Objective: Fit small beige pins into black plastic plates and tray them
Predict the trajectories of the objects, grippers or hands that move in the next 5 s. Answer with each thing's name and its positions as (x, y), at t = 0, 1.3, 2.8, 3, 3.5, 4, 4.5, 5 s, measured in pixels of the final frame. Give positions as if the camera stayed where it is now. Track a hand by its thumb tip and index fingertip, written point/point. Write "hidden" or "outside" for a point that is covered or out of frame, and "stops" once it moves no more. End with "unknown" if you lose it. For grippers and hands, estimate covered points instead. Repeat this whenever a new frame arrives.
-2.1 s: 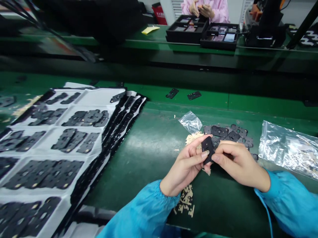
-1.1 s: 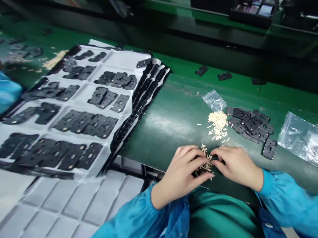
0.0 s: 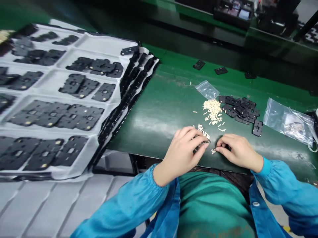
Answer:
small beige pin: (213, 151) (219, 131) (214, 115) (215, 114) (215, 115) (216, 115) (215, 116) (215, 111)
left hand: (206, 143)/(208, 142) (215, 132)/(218, 135) (212, 115)/(215, 118) (213, 116)/(216, 120) (212, 118)/(215, 122) (213, 117)/(216, 125) (212, 117)/(214, 123) (212, 113)/(213, 118)
right hand: (216, 150)/(218, 148) (222, 132)/(222, 132) (217, 114)/(215, 120) (216, 115)/(217, 123) (215, 117)/(218, 124) (217, 117)/(219, 125) (220, 116)/(221, 124) (217, 113)/(214, 115)

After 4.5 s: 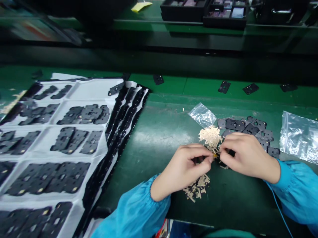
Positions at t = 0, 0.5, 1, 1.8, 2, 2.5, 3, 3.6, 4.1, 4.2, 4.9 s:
black plastic plate: (224, 87) (224, 87) (224, 87) (224, 87) (224, 87) (224, 87) (224, 87) (224, 87) (224, 87) (263, 85) (210, 138)
small beige pin: (216, 155) (213, 152) (213, 149) (213, 150) (213, 154) (214, 156) (217, 148) (213, 154) (219, 150) (218, 150) (207, 151)
left hand: (211, 157)/(215, 164) (211, 153)/(213, 159) (211, 150)/(212, 156) (208, 151)/(212, 151) (210, 154)/(217, 158) (210, 156)/(215, 164) (210, 154)/(213, 151) (213, 155)/(218, 164) (216, 153)/(220, 151) (216, 152)/(221, 150) (213, 135)/(220, 143)
right hand: (222, 151)/(226, 159) (217, 153)/(213, 155) (217, 150)/(213, 152) (221, 150)/(218, 154) (219, 153)/(216, 159) (219, 156)/(216, 162) (220, 151)/(217, 152) (217, 154)/(217, 156) (266, 87)/(272, 73) (259, 85)/(267, 72) (221, 164)/(212, 150)

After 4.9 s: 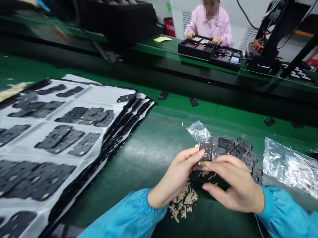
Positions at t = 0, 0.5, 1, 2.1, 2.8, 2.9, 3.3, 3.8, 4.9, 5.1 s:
black plastic plate: (205, 152) (209, 155) (199, 149) (203, 156) (202, 158) (202, 158) (201, 158) (201, 157) (207, 161) (208, 157)
small beige pin: (202, 164) (210, 159) (217, 155) (217, 157) (216, 157) (216, 157) (216, 157) (216, 157) hidden hidden
left hand: (208, 150)/(212, 159) (215, 168)/(216, 155) (206, 152)/(207, 153) (208, 158)/(210, 146) (208, 160)/(211, 149) (208, 160)/(211, 149) (209, 160)/(212, 148) (208, 160)/(210, 147) (210, 162)/(212, 151) (211, 158)/(211, 152)
right hand: (212, 178)/(207, 161) (217, 156)/(221, 137) (218, 153)/(220, 147) (220, 161)/(221, 168) (218, 164)/(219, 167) (217, 163)/(220, 167) (218, 162)/(221, 166) (217, 159)/(220, 162) (215, 165)/(217, 174) (214, 160)/(215, 169)

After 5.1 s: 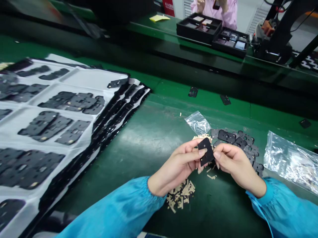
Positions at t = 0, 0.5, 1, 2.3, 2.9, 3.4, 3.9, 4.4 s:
black plastic plate: (206, 152) (207, 152) (238, 112) (255, 117) stops
small beige pin: hidden hidden hidden (199, 187) (202, 178) (204, 179) (207, 178) (208, 178)
left hand: (209, 152)/(210, 145) (210, 153)/(210, 148) (201, 147)/(198, 129) (190, 191)/(192, 188) (200, 180)/(205, 190) (200, 180)/(203, 193) (205, 181)/(206, 192) (204, 183)/(206, 193)
right hand: (213, 154)/(213, 163) (212, 159)/(210, 159) (235, 125)/(238, 135) (197, 194)/(205, 188) (203, 183)/(204, 178) (208, 178)/(206, 177) (210, 178)/(210, 184) (213, 177)/(209, 176)

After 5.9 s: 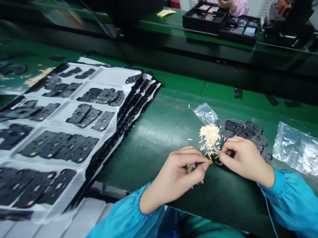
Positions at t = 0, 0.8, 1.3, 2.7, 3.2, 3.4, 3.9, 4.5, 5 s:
black plastic plate: (238, 93) (238, 93) (238, 93) (263, 92) (206, 147) (200, 139) (204, 142) (206, 147) (206, 148)
small beige pin: (210, 161) (213, 168) (208, 168) (198, 156) (207, 153) (211, 152) (219, 149) (218, 152) (219, 154)
left hand: (207, 163)/(211, 170) (209, 171)/(213, 179) (206, 170)/(208, 175) (199, 154)/(203, 154) (210, 143)/(211, 146) (208, 140)/(206, 150) (212, 144)/(212, 152) (213, 149)/(213, 158) (213, 149)/(213, 161)
right hand: (223, 151)/(223, 159) (217, 166)/(212, 175) (217, 160)/(215, 158) (261, 99)/(264, 87) (219, 151)/(218, 135) (220, 144)/(221, 133) (222, 149)/(222, 152) (221, 154)/(221, 157) (223, 156)/(220, 157)

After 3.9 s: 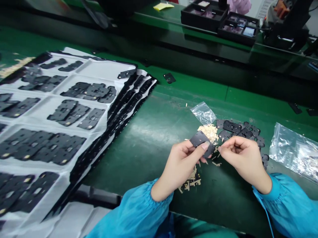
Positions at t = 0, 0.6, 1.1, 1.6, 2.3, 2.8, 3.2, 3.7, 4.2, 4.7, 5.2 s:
black plastic plate: (203, 143) (204, 148) (204, 149) (205, 150) (206, 151) (205, 150) (201, 146) (207, 155) (213, 151) (246, 101) (256, 100)
small beige pin: (217, 149) (216, 153) (217, 155) (217, 155) (217, 156) (217, 155) (215, 155) hidden hidden hidden hidden
left hand: (210, 145)/(210, 153) (211, 149)/(211, 160) (212, 150)/(211, 162) (213, 152)/(213, 162) (213, 153)/(214, 162) (213, 152)/(213, 163) (209, 148)/(209, 153) (212, 155)/(208, 152) (217, 150)/(212, 150) (193, 144)/(192, 132) (195, 182)/(197, 179)
right hand: (220, 150)/(220, 153) (219, 155)/(219, 158) (221, 157)/(218, 158) (221, 157)/(219, 158) (219, 158)/(219, 158) (216, 156)/(217, 162) (214, 165)/(214, 160) (215, 159)/(218, 168) (212, 162)/(217, 167) (236, 123)/(238, 129) (203, 183)/(203, 179)

